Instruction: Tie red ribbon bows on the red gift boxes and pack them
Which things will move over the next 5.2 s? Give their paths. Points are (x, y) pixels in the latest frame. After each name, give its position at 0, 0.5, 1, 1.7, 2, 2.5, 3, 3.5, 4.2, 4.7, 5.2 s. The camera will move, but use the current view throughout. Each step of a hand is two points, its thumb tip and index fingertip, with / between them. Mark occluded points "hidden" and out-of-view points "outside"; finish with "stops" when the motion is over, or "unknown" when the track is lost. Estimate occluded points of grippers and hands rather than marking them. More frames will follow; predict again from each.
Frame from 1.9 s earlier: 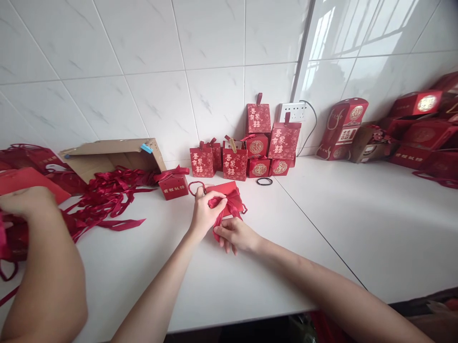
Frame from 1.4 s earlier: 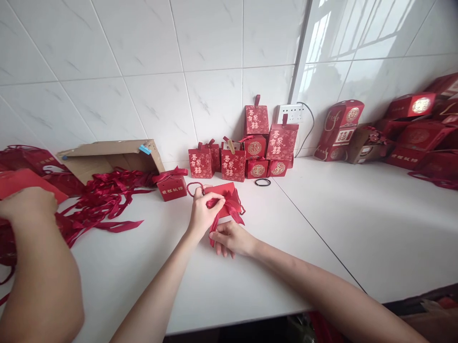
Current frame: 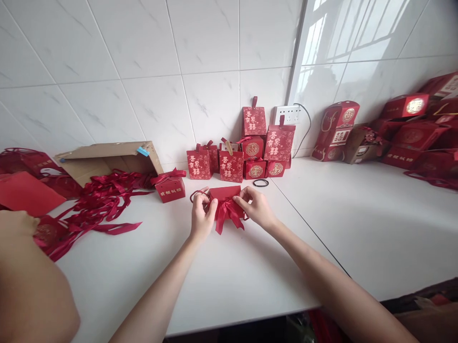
red gift box with cord handles: (225, 204) (226, 203) (227, 204) (224, 206) (221, 207) (221, 208) (220, 208) (221, 208) (221, 209) stops
red satin ribbon: (226, 206) (227, 204) (228, 203) (227, 202) (224, 200) (223, 202) (223, 202) (223, 201) (224, 202) (224, 200) (215, 196)
left hand: (216, 199)/(209, 205) (212, 199)/(209, 209) (213, 198)/(211, 201) (194, 195)/(194, 199) (185, 190)/(187, 189) (211, 197)/(213, 197) (211, 193)/(213, 193) (211, 195)/(212, 195) (207, 203)/(206, 194) (219, 202)/(219, 203) (196, 189)/(196, 192)
right hand: (234, 196)/(241, 203) (235, 194)/(241, 200) (237, 193)/(243, 198) (235, 195)/(241, 200) (233, 196)/(239, 202) (232, 199)/(239, 203) (233, 199)/(238, 202) (233, 199)/(239, 203) (232, 199)/(239, 202) (228, 212)/(237, 208) (243, 191)/(247, 197)

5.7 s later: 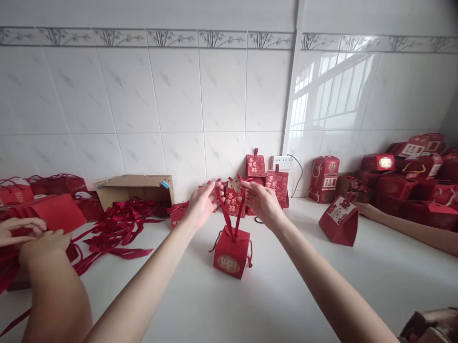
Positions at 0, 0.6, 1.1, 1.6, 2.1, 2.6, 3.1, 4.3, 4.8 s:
red gift box with cord handles: (232, 252) (239, 283) (240, 288) (247, 304) (252, 309) (252, 306) (253, 313) (251, 319) (251, 318)
red satin ribbon: (233, 229) (242, 262) (241, 270) (246, 285) (251, 293) (251, 293) (252, 302) (250, 300) (250, 298)
left hand: (217, 182)/(218, 185) (205, 208)/(207, 205) (235, 267)/(226, 265) (232, 282)/(230, 297) (231, 295)/(214, 305) (233, 283)/(215, 298) (231, 301)/(215, 309) (230, 297)/(216, 311) (232, 297)/(220, 313)
right hand: (249, 182)/(244, 185) (275, 208)/(273, 208) (243, 277)/(255, 272) (259, 284)/(271, 304) (270, 300)/(282, 315) (268, 272)/(283, 291) (275, 303)/(290, 316) (286, 288)/(283, 300) (301, 310)/(298, 317)

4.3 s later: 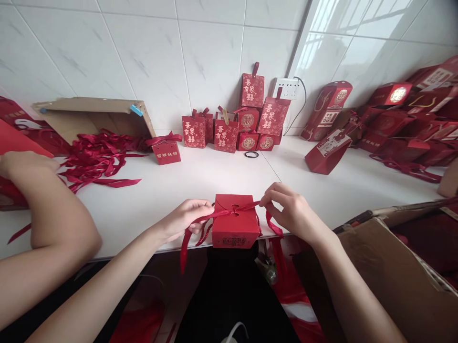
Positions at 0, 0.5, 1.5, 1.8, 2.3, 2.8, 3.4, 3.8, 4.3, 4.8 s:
red gift box with cord handles: (235, 222) (234, 222) (237, 228) (237, 227) (237, 230) stops
red satin ribbon: (235, 211) (234, 210) (237, 217) (237, 217) (232, 214) (228, 209) (226, 208) (226, 208) (230, 207) (230, 209)
left hand: (216, 210)/(203, 219) (218, 209)/(207, 220) (219, 218)/(210, 229) (218, 218)/(211, 228) (213, 222)/(214, 214) (220, 213)/(223, 220) (216, 215)/(214, 219) (219, 205)/(226, 206) (233, 196)/(244, 207) (229, 201)/(230, 202)
right hand: (267, 201)/(263, 209) (276, 215)/(272, 219) (259, 218)/(269, 227) (260, 218)/(268, 230) (242, 207)/(233, 212) (234, 207)/(236, 197) (233, 208)/(229, 205) (234, 207)/(230, 206) (235, 210)/(233, 215) (234, 208)/(246, 209)

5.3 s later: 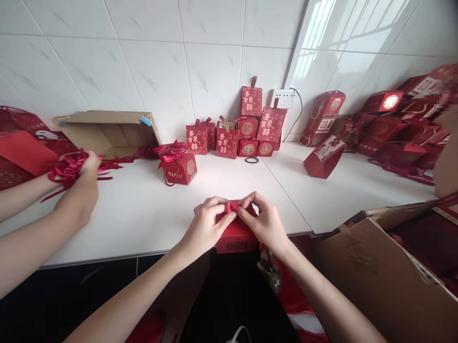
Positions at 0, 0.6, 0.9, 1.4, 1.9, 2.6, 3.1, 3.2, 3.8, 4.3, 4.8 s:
red satin ribbon: (233, 207) (233, 209) (232, 209) (234, 210) (234, 210) (237, 214) stops
left hand: (235, 212)/(236, 216) (229, 204)/(234, 219) (226, 203)/(236, 210) (229, 203)/(233, 218) (229, 204)/(240, 212) (223, 205)/(229, 218) (221, 217)/(222, 222) (221, 218)/(222, 223) (222, 223)/(216, 230) (225, 226)/(214, 228) (219, 217)/(215, 222)
right hand: (237, 209)/(244, 212) (239, 206)/(241, 210) (241, 214)/(237, 213) (244, 210)/(239, 211) (237, 219)/(236, 216) (250, 215)/(250, 220) (253, 214)/(268, 233) (250, 212)/(266, 233) (249, 216)/(257, 223) (245, 221)/(261, 231) (252, 217)/(264, 228)

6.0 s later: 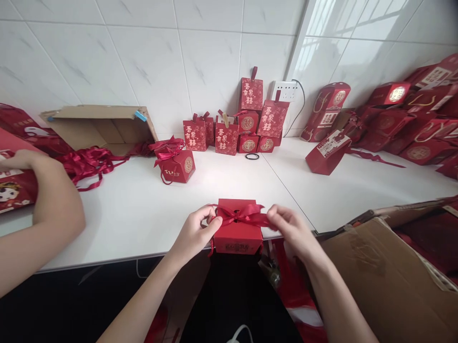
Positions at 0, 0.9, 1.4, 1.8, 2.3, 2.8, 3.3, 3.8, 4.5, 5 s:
red gift box with cord handles: (238, 228) (240, 235) (242, 231) (242, 230) (243, 229) (238, 228) (240, 229) (240, 229) (222, 240) (224, 234)
red satin ribbon: (238, 216) (243, 219) (246, 215) (248, 215) (245, 212) (238, 215) (239, 215) (240, 217) (222, 228) (223, 226)
left hand: (220, 217)/(207, 226) (233, 214)/(241, 215) (234, 215)/(241, 217) (234, 215)/(240, 216) (233, 215)/(245, 208) (215, 207)/(213, 201) (210, 213)/(198, 229) (220, 219)/(216, 222) (206, 221)/(219, 216) (212, 213)/(223, 215)
right hand: (266, 209)/(275, 224) (235, 200)/(234, 208) (246, 180)/(250, 191) (256, 209)/(262, 219) (243, 185)/(244, 186) (249, 211)/(257, 223) (258, 209)/(266, 223) (273, 203)/(265, 216) (229, 291)/(236, 248) (215, 260)/(212, 265)

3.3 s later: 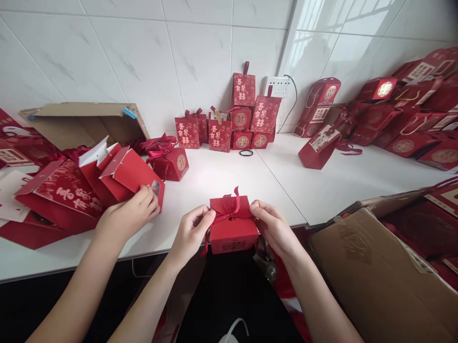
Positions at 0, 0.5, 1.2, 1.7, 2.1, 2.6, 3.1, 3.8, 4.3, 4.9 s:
red gift box with cord handles: (233, 225) (233, 225) (214, 236) (216, 231) (221, 227) (221, 226) (224, 230) (226, 232) (226, 232) (211, 213)
red satin ribbon: (231, 212) (232, 213) (213, 224) (214, 223) (218, 222) (218, 222) (222, 229) (225, 223) (225, 223) (208, 205)
red gable box with window: (136, 179) (136, 179) (136, 179) (136, 179) (136, 179) (136, 179) (136, 179) (136, 179) (136, 179) (316, 167)
red gable box with white lining: (100, 171) (100, 171) (100, 171) (100, 171) (100, 171) (100, 171) (100, 171) (100, 171) (100, 171) (304, 155)
red floral gable box: (63, 197) (63, 197) (63, 197) (63, 197) (63, 197) (63, 197) (63, 197) (63, 197) (63, 197) (298, 151)
red gable box with cream flap: (21, 212) (21, 212) (21, 212) (21, 212) (21, 212) (21, 212) (21, 212) (21, 212) (173, 176) (247, 157)
left hand: (202, 211)/(191, 227) (212, 216)/(209, 220) (198, 218)/(212, 213) (205, 211)/(216, 212) (217, 217)/(218, 220) (219, 216)/(219, 221) (224, 218)/(220, 222) (206, 203)/(208, 200) (172, 162)/(169, 157) (240, 150)/(243, 155)
right hand: (251, 204)/(259, 218) (265, 199)/(258, 212) (221, 286)/(227, 244) (208, 257)/(205, 262) (214, 260)/(211, 269) (216, 267)/(217, 279) (243, 242)/(253, 268) (270, 194)/(267, 207) (237, 255)/(254, 205) (210, 235)/(228, 198)

